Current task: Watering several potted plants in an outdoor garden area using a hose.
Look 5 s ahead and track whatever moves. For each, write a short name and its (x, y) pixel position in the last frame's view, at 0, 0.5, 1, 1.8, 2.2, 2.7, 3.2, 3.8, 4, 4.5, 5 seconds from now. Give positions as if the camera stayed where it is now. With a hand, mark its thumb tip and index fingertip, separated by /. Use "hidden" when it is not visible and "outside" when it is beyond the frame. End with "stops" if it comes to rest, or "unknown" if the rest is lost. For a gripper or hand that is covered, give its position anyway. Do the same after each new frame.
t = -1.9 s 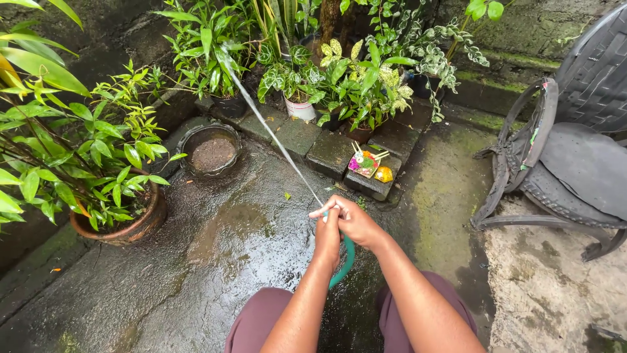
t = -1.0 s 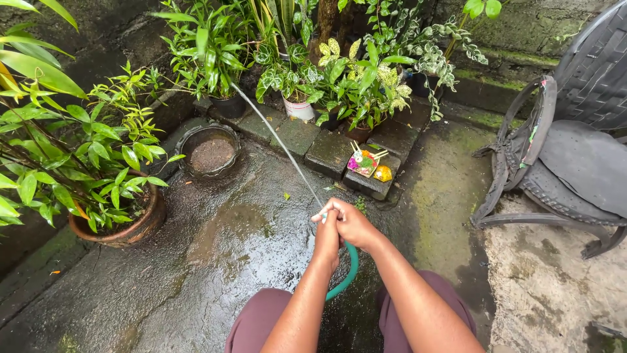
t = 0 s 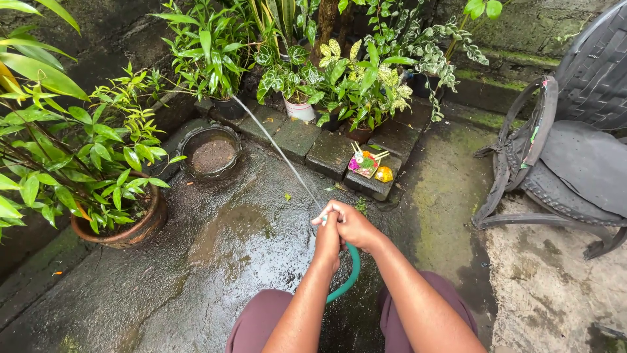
green garden hose: (354, 274) (354, 274) (354, 274) (354, 275) (349, 273) (348, 264) (342, 270) (349, 199) (348, 199) (345, 199) (351, 198)
left hand: (340, 211)/(344, 221) (340, 211)/(345, 220) (340, 211)/(345, 220) (339, 211)/(345, 220) (342, 206)/(349, 213) (335, 210)/(351, 219) (356, 239)/(358, 225) (361, 238)/(361, 225) (362, 237)/(362, 225) (362, 235)/(361, 225) (358, 231)/(358, 223)
right hand: (322, 223)/(318, 217) (323, 223)/(318, 217) (322, 222)/(318, 217) (326, 223)/(319, 214) (331, 213)/(327, 204) (354, 201)/(354, 192) (354, 198)/(354, 191) (346, 199)/(346, 190) (343, 201)/(342, 190) (343, 204)/(339, 191) (350, 201)/(347, 189)

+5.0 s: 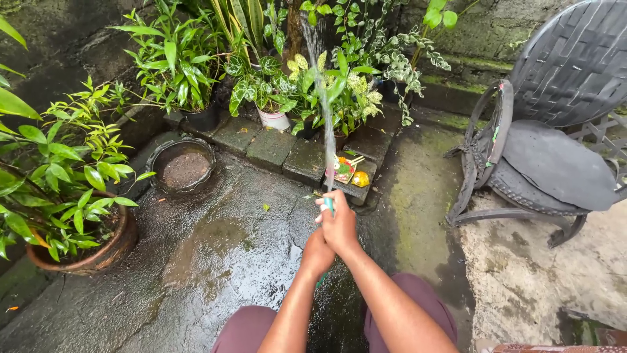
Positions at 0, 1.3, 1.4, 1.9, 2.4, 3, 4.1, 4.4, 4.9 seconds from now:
green garden hose: (329, 205) (327, 275) (327, 275) (327, 275) (327, 275) (324, 270) (323, 212) stops
left hand: (338, 237)/(338, 230) (328, 215)/(334, 225) (328, 215)/(335, 224) (328, 215)/(336, 222) (327, 216)/(336, 222) (325, 216)/(331, 225) (320, 216)/(326, 224) stops
right hand: (328, 209)/(325, 197) (328, 218)/(328, 206) (328, 218)/(327, 206) (330, 218)/(331, 207) (331, 218)/(332, 207) (325, 215)/(323, 202) (319, 214)/(313, 204) stops

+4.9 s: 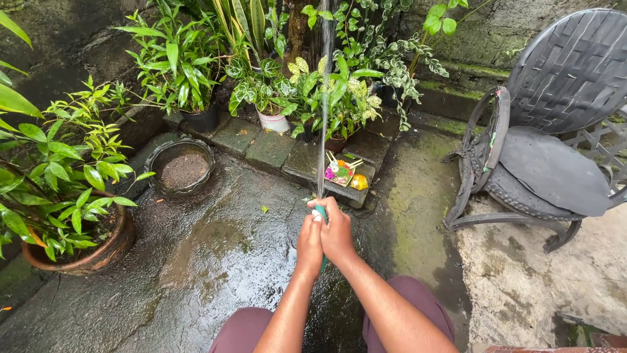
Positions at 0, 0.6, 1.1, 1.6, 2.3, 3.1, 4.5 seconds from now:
green garden hose: (321, 213) (321, 213) (320, 213) (319, 213) (320, 214) (325, 273) (336, 287)
right hand: (317, 215)/(313, 206) (315, 215)/(311, 207) (313, 215)/(309, 209) (313, 214)/(309, 208) (314, 214)/(310, 207) (313, 217)/(310, 209) (310, 229)/(307, 221)

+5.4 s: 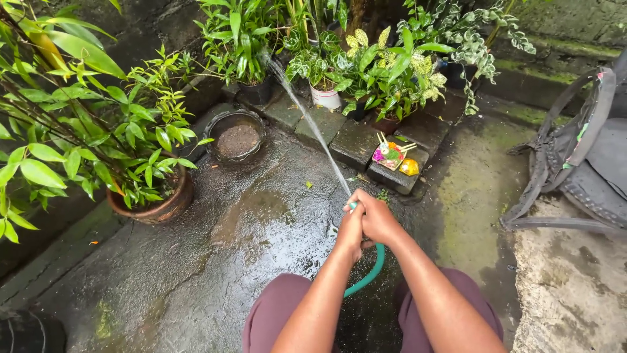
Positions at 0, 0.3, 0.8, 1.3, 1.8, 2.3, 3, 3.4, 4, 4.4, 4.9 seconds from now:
green garden hose: (375, 271) (376, 271) (377, 270) (374, 271) (359, 283) (349, 282) (348, 269) stops
left hand: (367, 200)/(372, 207) (367, 200)/(372, 208) (366, 201)/(374, 210) (362, 204)/(367, 208) (319, 233)/(324, 235) (309, 229)/(310, 230) (313, 228)/(311, 227) stops
right hand: (352, 216)/(348, 206) (353, 216)/(348, 206) (350, 216)/(347, 206) (348, 219)/(343, 210) (311, 257)/(298, 255) (303, 249)/(289, 245) (301, 247)/(288, 244) (299, 242)/(286, 239) stops

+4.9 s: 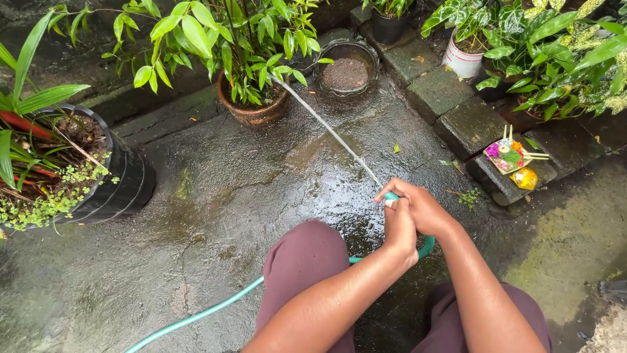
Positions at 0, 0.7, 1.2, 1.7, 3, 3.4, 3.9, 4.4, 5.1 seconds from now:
green garden hose: (426, 249) (424, 245) (370, 222) (199, 308) outside outside stops
left hand: (409, 198)/(403, 197) (400, 201)/(397, 200) (453, 300)/(457, 299) (321, 172)/(324, 173) (324, 186)/(329, 195) (339, 177)/(342, 185) (333, 180)/(336, 187) stops
right hand: (385, 204)/(377, 197) (384, 207)/(377, 204) (311, 174)/(305, 175) (136, 271)/(117, 277) (156, 266)/(149, 269) (164, 258)/(164, 261) (159, 261)/(160, 263) (157, 263)/(160, 265) (161, 249)/(156, 251)

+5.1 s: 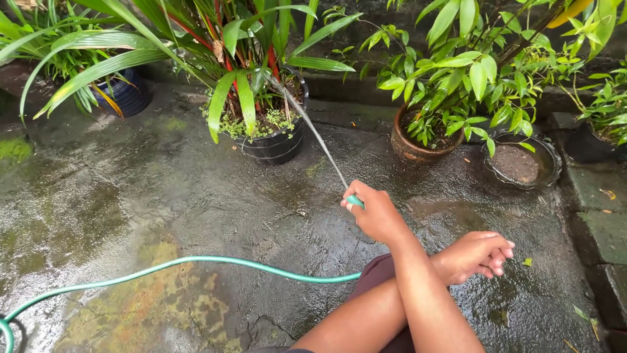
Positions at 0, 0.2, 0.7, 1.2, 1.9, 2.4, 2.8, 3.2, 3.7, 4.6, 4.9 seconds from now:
right hand: (351, 205)/(347, 205) (350, 203)/(347, 204) (348, 201)/(338, 199) (350, 197)/(342, 193) (347, 211)/(336, 208) (347, 215)/(340, 214) (358, 207)/(354, 203) (352, 215)/(346, 215) (347, 219)/(341, 218) (352, 220)/(347, 220) (364, 207)/(358, 206)

